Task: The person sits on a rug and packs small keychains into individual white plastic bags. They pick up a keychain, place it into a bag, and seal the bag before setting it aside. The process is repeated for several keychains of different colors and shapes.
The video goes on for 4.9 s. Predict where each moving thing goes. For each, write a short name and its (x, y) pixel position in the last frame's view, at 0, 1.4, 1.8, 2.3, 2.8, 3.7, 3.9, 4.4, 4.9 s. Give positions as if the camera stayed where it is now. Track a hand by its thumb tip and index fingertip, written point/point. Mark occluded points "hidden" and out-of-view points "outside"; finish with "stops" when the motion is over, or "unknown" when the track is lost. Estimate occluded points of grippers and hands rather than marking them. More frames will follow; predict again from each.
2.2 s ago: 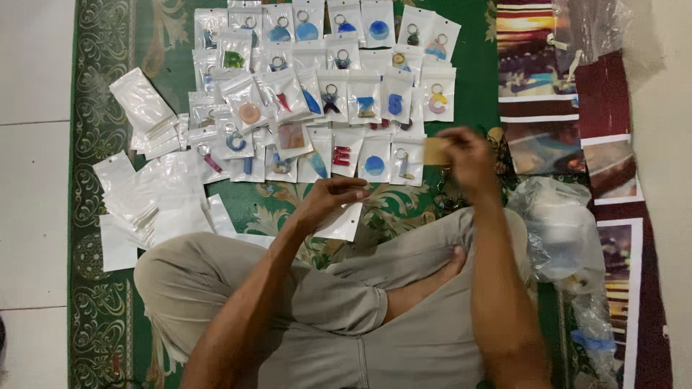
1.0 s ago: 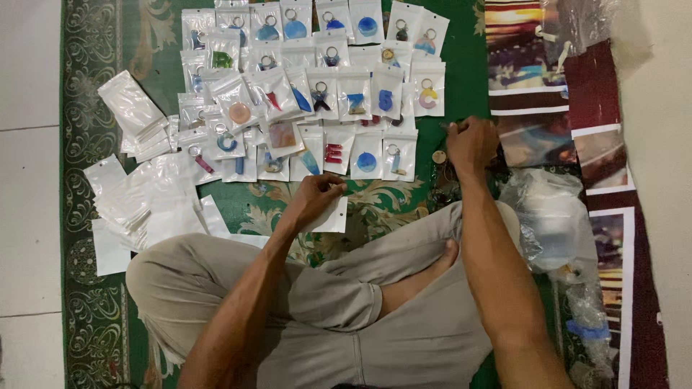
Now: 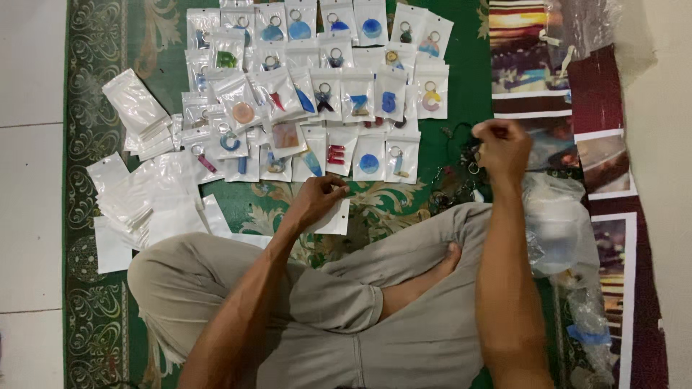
white plastic zip bag: (332, 217) (332, 216) (333, 216) (332, 215) (332, 214) (310, 198) (305, 197) (312, 197) (308, 204)
brown and pale pink keychain: hidden hidden hidden (474, 161) (429, 161) (322, 161) (322, 157) (328, 159) (330, 160)
left hand: (350, 188)/(347, 188) (350, 188)/(348, 187) (351, 186)/(349, 185) (349, 186)/(349, 185) (348, 185)/(350, 184) (321, 166)/(316, 152) (315, 163)/(308, 152) (318, 157)/(316, 142) (327, 165)/(332, 146)
right hand: (475, 126)/(478, 126) (452, 182)/(459, 164) (445, 190)/(462, 184) (472, 153)/(489, 143) (518, 137)/(527, 125) (330, 168)/(318, 147) (327, 162)/(327, 136) (339, 165)/(340, 143) (333, 171)/(336, 144)

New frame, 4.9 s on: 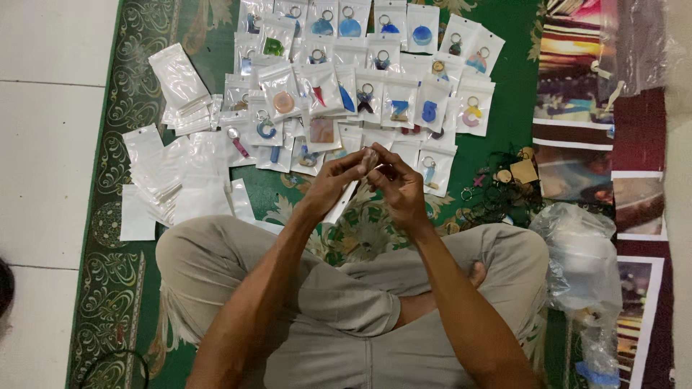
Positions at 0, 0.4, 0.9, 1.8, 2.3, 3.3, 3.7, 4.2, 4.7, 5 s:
white plastic zip bag: (341, 201) (341, 204) (347, 208) (352, 211) (350, 209) (351, 209) (350, 209) (351, 197) stops
left hand: (366, 165)/(373, 147) (371, 175)/(374, 144) (377, 180)/(372, 137) (376, 184)/(374, 144) (372, 179)/(375, 147) (378, 187)/(381, 147) (379, 188)/(373, 143) (373, 165)/(372, 152) stops
right hand: (372, 172)/(378, 146) (373, 173)/(378, 145) (374, 178)/(375, 150) (386, 162)/(374, 150) (379, 171)/(389, 141) (380, 171)/(384, 143) (380, 174)/(393, 143) (383, 167)/(388, 148) (389, 163)/(391, 159) (375, 171)/(376, 161)

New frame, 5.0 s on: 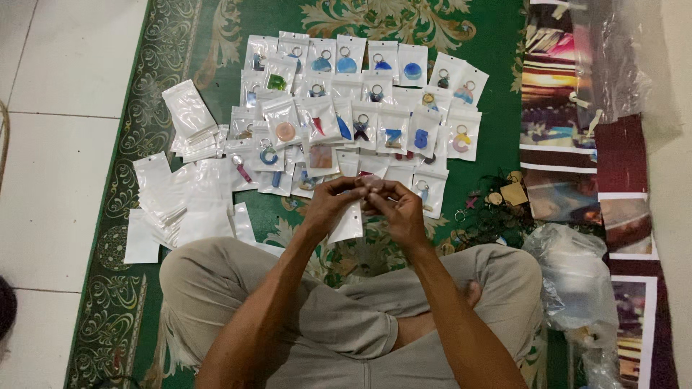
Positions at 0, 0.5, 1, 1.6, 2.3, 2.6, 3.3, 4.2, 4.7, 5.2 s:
left hand: (368, 190)/(365, 179) (367, 191)/(366, 184) (373, 192)/(372, 183) (364, 182)/(368, 187) (368, 186)/(372, 182) (370, 192)/(361, 169) (370, 195)/(367, 166) (366, 186)/(366, 176) (375, 200)/(368, 169) (374, 205)/(374, 174)
right hand: (370, 196)/(371, 187) (378, 187)/(371, 195) (372, 193)/(374, 189) (381, 191)/(381, 176) (387, 188)/(388, 177) (384, 190)/(384, 188) (379, 193)/(375, 194) (359, 201)/(368, 193) (365, 194)/(375, 192) (372, 193)/(376, 181)

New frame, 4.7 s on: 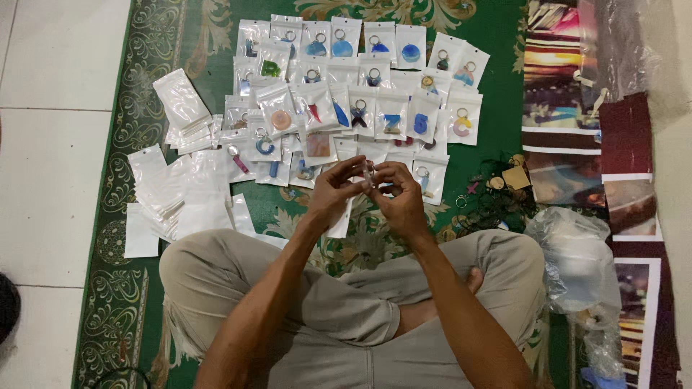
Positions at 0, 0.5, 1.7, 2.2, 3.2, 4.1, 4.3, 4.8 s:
left hand: (374, 187)/(366, 155) (373, 192)/(373, 160) (369, 192)/(368, 157) (368, 186)/(363, 152) (367, 177)/(370, 175) (378, 194)/(373, 184) (372, 187)/(367, 183) (366, 182)/(362, 178)
right hand: (364, 181)/(374, 179) (371, 180)/(375, 168) (363, 184)/(367, 166) (373, 178)/(373, 173) (385, 172)/(385, 168) (393, 176)/(391, 163) (392, 178)/(399, 160) (398, 175)/(408, 156)

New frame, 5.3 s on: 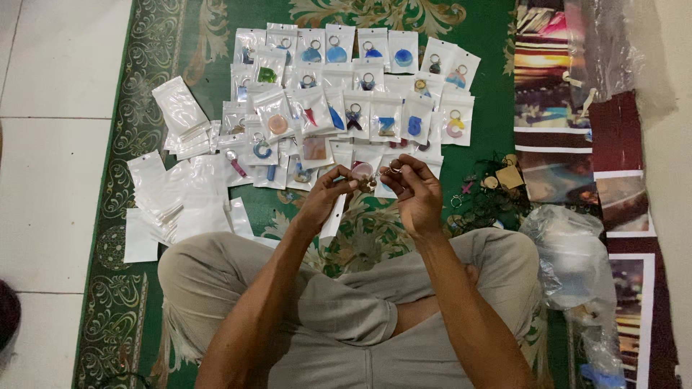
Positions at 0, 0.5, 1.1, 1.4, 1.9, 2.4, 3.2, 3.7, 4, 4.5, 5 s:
white plastic zip bag: (333, 215) (341, 204) (348, 192) (359, 185) (360, 188) (356, 181) (367, 197) (366, 198) (368, 200) (371, 203) (351, 187)
brown and pale pink keychain: (371, 179) (379, 185) (379, 193) hidden hidden hidden hidden hidden hidden hidden (384, 170)
left hand: (359, 183)/(354, 180) (341, 159)/(342, 173) (340, 161)/(323, 158) (373, 183)/(363, 175) (357, 182)/(359, 183) (354, 187)/(353, 187) (372, 210)/(373, 165) (366, 204)/(369, 179) (366, 215)/(370, 185) (368, 201)/(380, 184) (361, 190)/(356, 168)
right hand: (405, 168)/(402, 158) (384, 178)/(391, 176) (360, 189)/(361, 192) (365, 180)/(367, 186) (366, 180)/(370, 187) (360, 188)/(361, 179) (371, 186)/(372, 190) (370, 185)/(372, 192) (369, 194)/(371, 194) (365, 196)/(373, 193) (390, 173)/(390, 163)

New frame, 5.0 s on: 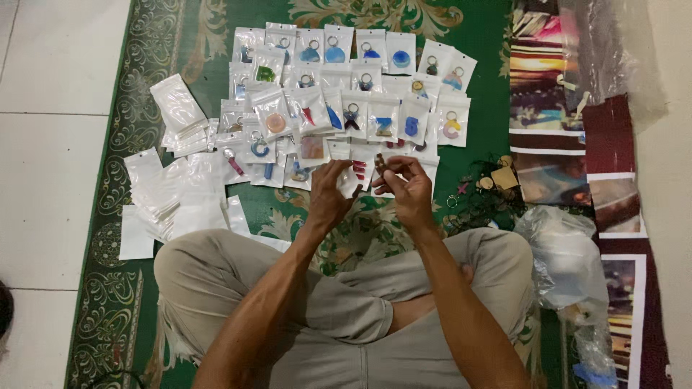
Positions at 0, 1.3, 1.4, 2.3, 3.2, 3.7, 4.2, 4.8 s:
white plastic zip bag: (349, 184) (367, 195) (370, 195) (364, 198) (365, 200) (362, 177) stops
brown and pale pink keychain: (382, 166) hidden hidden hidden hidden (364, 179) (360, 182) (354, 181)
left hand: (359, 187)/(354, 165) (360, 199)/(371, 185) (361, 202)/(374, 188) (359, 197)/(364, 187) (357, 212)/(365, 181) (372, 198)/(341, 142) (358, 184)/(354, 180) (364, 186)/(353, 179)
right hand: (388, 170)/(388, 160) (360, 204)/(365, 193) (360, 207)/(362, 195) (357, 193)/(364, 198) (361, 194)/(359, 190) (376, 183)/(375, 180) (371, 184)/(370, 178) (362, 179)/(366, 177)

